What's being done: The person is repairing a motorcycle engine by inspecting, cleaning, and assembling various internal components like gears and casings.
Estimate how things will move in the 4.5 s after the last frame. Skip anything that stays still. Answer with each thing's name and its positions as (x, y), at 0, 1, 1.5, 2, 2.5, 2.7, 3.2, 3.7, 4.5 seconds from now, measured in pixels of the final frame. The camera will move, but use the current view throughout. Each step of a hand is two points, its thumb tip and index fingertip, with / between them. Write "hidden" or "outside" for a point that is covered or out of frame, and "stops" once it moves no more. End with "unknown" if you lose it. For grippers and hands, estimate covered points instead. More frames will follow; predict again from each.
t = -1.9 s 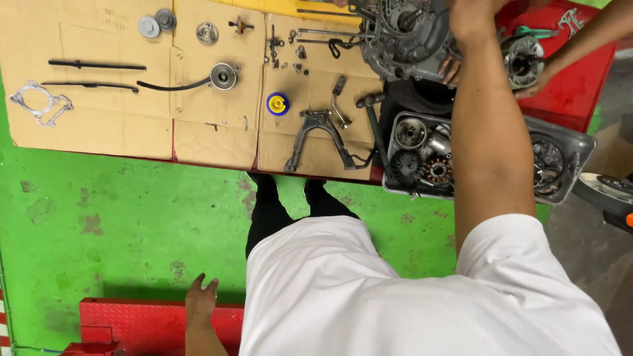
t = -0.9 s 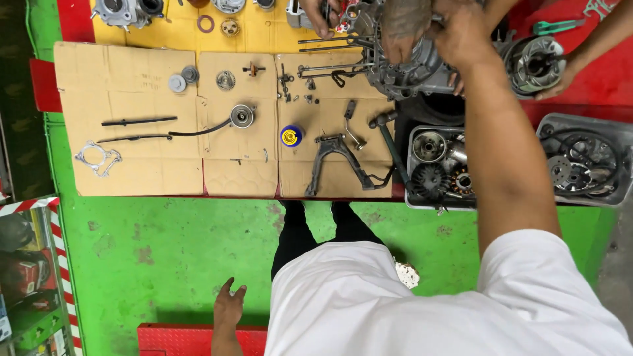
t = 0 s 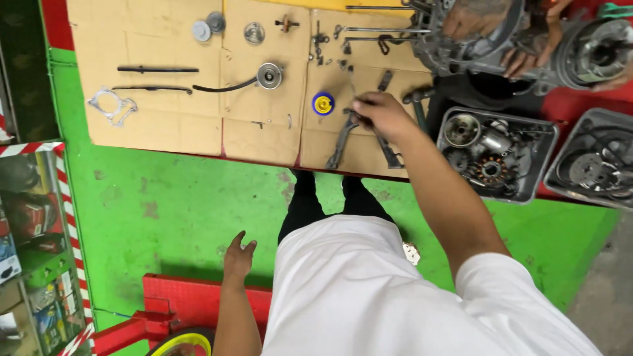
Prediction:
long thin engine bolt: (352, 89) (284, 41) stops
left hand: (254, 242)/(243, 234) (219, 192)/(211, 183) (249, 222)/(237, 214) (271, 232)/(257, 224) (279, 237)/(264, 229) (279, 233)/(265, 225) (277, 236)/(263, 227) (275, 240)/(261, 232) (277, 242)/(263, 234)
right hand: (353, 104)/(353, 105) (390, 205)/(400, 202) (426, 211)/(432, 210) (432, 199)/(435, 196) (440, 195)/(443, 193) (437, 194)/(441, 192) stops

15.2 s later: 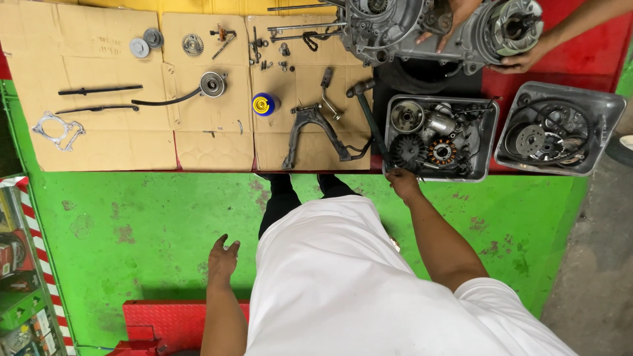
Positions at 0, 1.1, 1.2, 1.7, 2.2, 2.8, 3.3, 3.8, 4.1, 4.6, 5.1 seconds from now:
T-handle socket wrench: hidden hidden hidden hidden hidden hidden (350, 332) (363, 323) (391, 340) (395, 305) (369, 233)
small dark socket bit: hidden hidden hidden hidden hidden hidden hidden hidden hidden (414, 298) (291, 139)
left hand: (238, 242)/(226, 236) (240, 243)/(228, 238) (241, 245)/(229, 240) (236, 252)/(235, 259) (170, 206)/(180, 194) (276, 204)/(283, 200) unknown
right hand: (385, 173)/(390, 170) (385, 174)/(392, 172) (385, 173)/(393, 171) (399, 185)/(404, 183) (314, 286)/(314, 287) (293, 332)/(293, 332) (338, 319)/(334, 320) (358, 314)/(355, 317) (368, 314)/(368, 316) (351, 289)/(356, 286) (363, 244)/(364, 240)

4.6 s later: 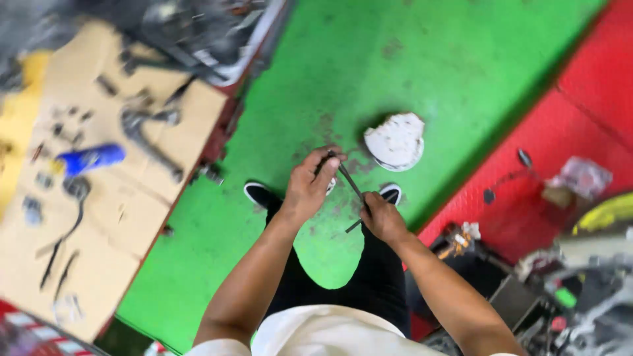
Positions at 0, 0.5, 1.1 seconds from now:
T-handle socket wrench: (353, 187) (216, 174) outside
small dark socket bit: (324, 160) (25, 233) (144, 222)
left hand: (335, 161)/(339, 151) (27, 222)/(40, 220) (144, 237)/(163, 243)
right hand: (361, 211)/(363, 200) (256, 180)/(257, 174) (82, 118)/(81, 97)

